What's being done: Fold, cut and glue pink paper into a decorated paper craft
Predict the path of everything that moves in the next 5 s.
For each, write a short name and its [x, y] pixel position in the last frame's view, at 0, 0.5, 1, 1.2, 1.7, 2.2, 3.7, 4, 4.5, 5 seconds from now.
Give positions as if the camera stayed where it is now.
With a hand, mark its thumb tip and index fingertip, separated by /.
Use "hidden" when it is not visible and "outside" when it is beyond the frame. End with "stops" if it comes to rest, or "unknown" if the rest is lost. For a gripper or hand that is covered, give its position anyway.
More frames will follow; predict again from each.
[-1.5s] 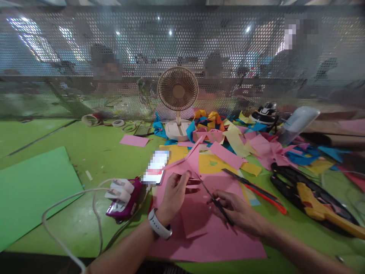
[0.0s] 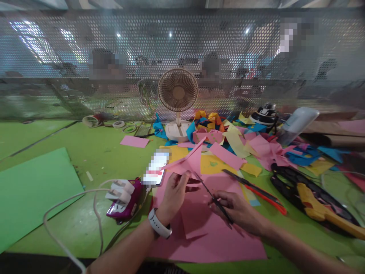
folded pink paper sheet: [189, 165] [190, 165] [191, 166] [192, 167] [195, 169] [198, 171] [200, 174] stops
left hand: [193, 171]/[193, 179] [191, 171]/[191, 179] [194, 174]/[192, 181] [194, 174]/[191, 180] [196, 174]/[196, 183] [198, 178]/[195, 184] [201, 182]/[198, 188] stops
right hand: [210, 209]/[213, 210] [209, 211]/[212, 209] [210, 208]/[214, 209] [210, 208]/[214, 208] [211, 207]/[212, 208] [211, 206]/[212, 207] [211, 207]/[213, 205] stops

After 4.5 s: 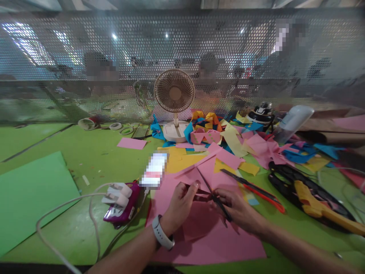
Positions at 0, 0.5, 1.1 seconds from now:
folded pink paper sheet: [198, 175] [198, 175] [186, 165]
left hand: [199, 185]/[196, 191] [198, 184]/[196, 191] [186, 171]/[188, 174]
right hand: [210, 207]/[210, 205] [210, 207]/[210, 206] [216, 205]/[211, 196]

